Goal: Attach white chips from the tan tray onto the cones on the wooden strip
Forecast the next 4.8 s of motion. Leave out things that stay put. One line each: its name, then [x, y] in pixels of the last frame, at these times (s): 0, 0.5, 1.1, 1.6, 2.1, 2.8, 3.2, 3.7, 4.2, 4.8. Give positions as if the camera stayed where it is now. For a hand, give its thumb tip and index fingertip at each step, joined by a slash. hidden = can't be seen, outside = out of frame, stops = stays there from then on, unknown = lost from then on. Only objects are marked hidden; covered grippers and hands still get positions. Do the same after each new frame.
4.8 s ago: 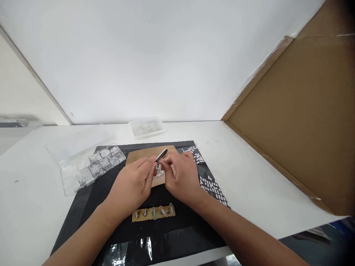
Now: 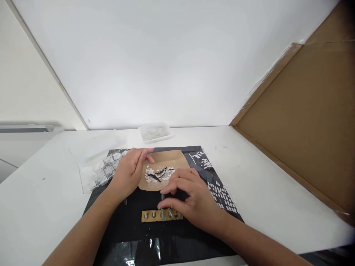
clear artificial nail tip: [163, 198] [153, 216] stops
left hand: [148, 152]/[155, 155] [145, 155]/[137, 131] [150, 158]/[137, 132] [151, 159]/[143, 136] [151, 160]/[143, 138] [151, 162]/[145, 142] [152, 161]/[147, 144] [153, 161]/[147, 143] [152, 162]/[148, 145] [152, 161]/[146, 143]
right hand: [157, 203]/[164, 194] [147, 225]/[155, 210] [149, 223]/[155, 210] [148, 223]/[155, 212] [150, 228]/[155, 208] [155, 225]/[153, 221] [154, 218]/[159, 224] [154, 215]/[162, 226] [154, 214]/[163, 226] [154, 217]/[156, 222]

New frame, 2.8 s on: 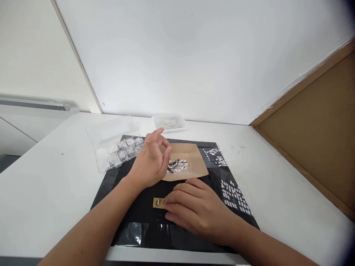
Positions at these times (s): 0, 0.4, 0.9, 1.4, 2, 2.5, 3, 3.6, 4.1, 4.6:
clear artificial nail tip: hidden hidden hidden hidden hidden hidden hidden [140, 192] [174, 183] [191, 191]
left hand: [168, 151]/[166, 130] [169, 151]/[169, 132] [170, 151]/[169, 131] [170, 152]/[170, 133] [169, 151]/[168, 131] [168, 145]/[172, 140] [139, 191]/[138, 193] [139, 188]/[139, 188] [167, 177]/[162, 183] [184, 179]/[174, 193]
right hand: [169, 212]/[168, 209] [168, 206]/[172, 212] [168, 203]/[175, 214] [167, 202]/[176, 215] [168, 205]/[169, 210] [182, 190]/[182, 194] [199, 164]/[195, 147] [194, 167]/[189, 161] [182, 190]/[180, 178] [187, 183]/[186, 184]

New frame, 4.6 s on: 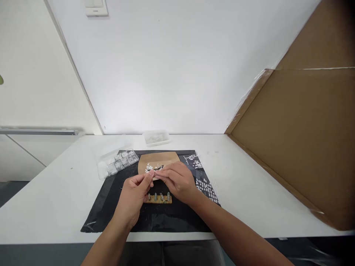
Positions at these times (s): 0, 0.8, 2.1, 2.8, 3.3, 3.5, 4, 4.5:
black nail file: [132, 177] [132, 177] [162, 147] [163, 155] [163, 159] [166, 163] [162, 161] [165, 158]
clear artificial nail tip: [154, 174] [164, 166] [177, 153] [175, 155] [171, 159] [170, 159] stops
left hand: [155, 171]/[151, 184] [130, 178]/[128, 177] [157, 152]/[158, 143] [156, 158]/[161, 157] [161, 163]/[163, 163] [163, 165]/[166, 166] [161, 163]/[163, 168] [161, 161]/[162, 170]
right hand: [159, 175]/[156, 174] [165, 165]/[164, 167] [178, 154]/[178, 157] [175, 156]/[176, 160] [173, 158]/[173, 162] [172, 159]/[171, 162] stops

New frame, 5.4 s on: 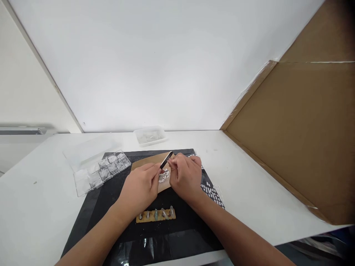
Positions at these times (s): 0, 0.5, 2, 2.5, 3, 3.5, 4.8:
black nail file: [165, 162] [163, 161] [162, 162] [162, 161] [149, 153] [132, 151] hidden
clear artificial nail tip: [169, 162] [165, 164] [164, 166] [162, 166] [165, 164] [164, 171] [169, 178]
left hand: [159, 172]/[163, 176] [157, 173]/[161, 174] [156, 173]/[159, 178] [155, 173]/[157, 179] [142, 164]/[144, 164] [129, 159]/[130, 157] [168, 176]/[171, 177]
right hand: [171, 162]/[172, 170] [168, 162]/[169, 168] [168, 161]/[169, 170] [167, 163]/[168, 172] [167, 162]/[169, 169] [165, 170]/[170, 174] [169, 175]/[175, 182]

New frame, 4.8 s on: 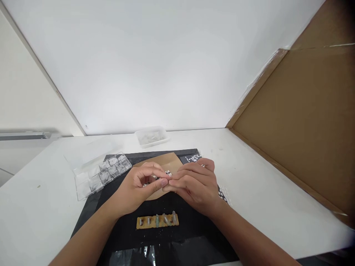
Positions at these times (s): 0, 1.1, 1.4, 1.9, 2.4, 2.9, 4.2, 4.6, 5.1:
clear artificial nail tip: [169, 182] [139, 221] [137, 225] [138, 224] [140, 222] [140, 224] [134, 228] stops
left hand: [168, 180]/[171, 180] [141, 157]/[148, 157] [140, 159]/[146, 160] [140, 159]/[146, 162] [140, 159]/[146, 162] [140, 159]/[146, 163] [142, 158]/[149, 161] [137, 159]/[125, 139] [140, 161]/[116, 140]
right hand: [169, 178]/[175, 186] [132, 228]/[142, 214] [132, 237]/[140, 223] [136, 231]/[141, 220] [137, 230]/[141, 219] [137, 230]/[142, 220] [139, 231]/[138, 233] [153, 217]/[133, 220] [140, 242]/[133, 235]

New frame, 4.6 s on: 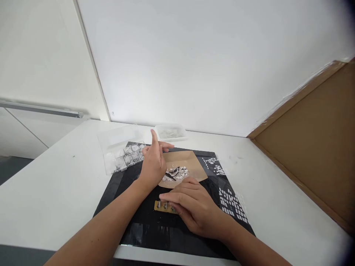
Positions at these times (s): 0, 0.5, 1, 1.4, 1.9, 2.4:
left hand: [163, 149]/[157, 128] [165, 151]/[150, 127] [167, 152]/[154, 127] [168, 154]/[155, 128] [167, 154]/[154, 127] [168, 154]/[159, 127]
right hand: [176, 201]/[160, 199] [163, 218]/[158, 211] [161, 211]/[158, 208] [160, 206]/[160, 209] [162, 219]/[159, 207] [195, 224]/[194, 196]

